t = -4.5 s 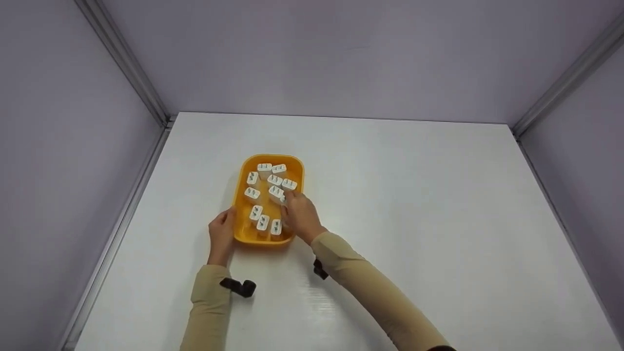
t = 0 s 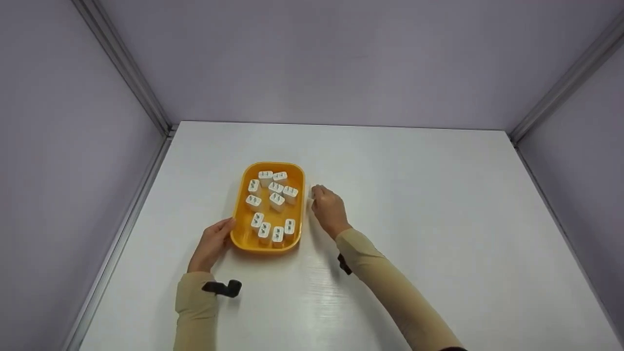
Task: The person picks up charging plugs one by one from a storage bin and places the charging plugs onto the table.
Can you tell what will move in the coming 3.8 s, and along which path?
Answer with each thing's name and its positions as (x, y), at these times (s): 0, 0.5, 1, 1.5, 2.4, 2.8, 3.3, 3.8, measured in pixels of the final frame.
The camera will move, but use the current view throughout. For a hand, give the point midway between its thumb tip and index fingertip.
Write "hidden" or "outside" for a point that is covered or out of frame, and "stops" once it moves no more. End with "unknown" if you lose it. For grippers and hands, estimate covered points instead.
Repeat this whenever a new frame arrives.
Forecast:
right hand: (315, 193) (315, 198) (311, 202) (308, 204) (306, 205) (309, 206) (309, 201) (296, 209)

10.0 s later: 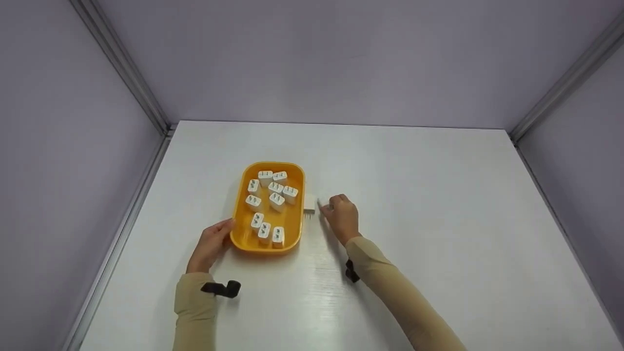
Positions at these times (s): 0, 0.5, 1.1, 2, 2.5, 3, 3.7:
right hand: (327, 205) (323, 210) (323, 211) (326, 210) (321, 208) (303, 210) (280, 226)

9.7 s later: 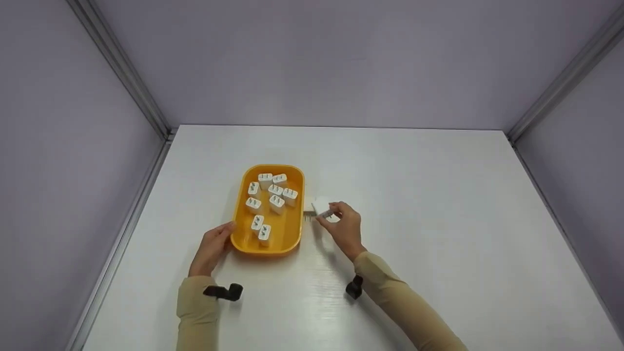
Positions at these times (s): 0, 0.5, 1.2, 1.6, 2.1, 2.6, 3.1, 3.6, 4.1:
white charging plug: (323, 208) (332, 208) (337, 207) stops
right hand: (322, 212) (333, 213) (338, 211) (338, 210) (335, 212) (337, 207) (333, 202) (312, 206) (300, 210)

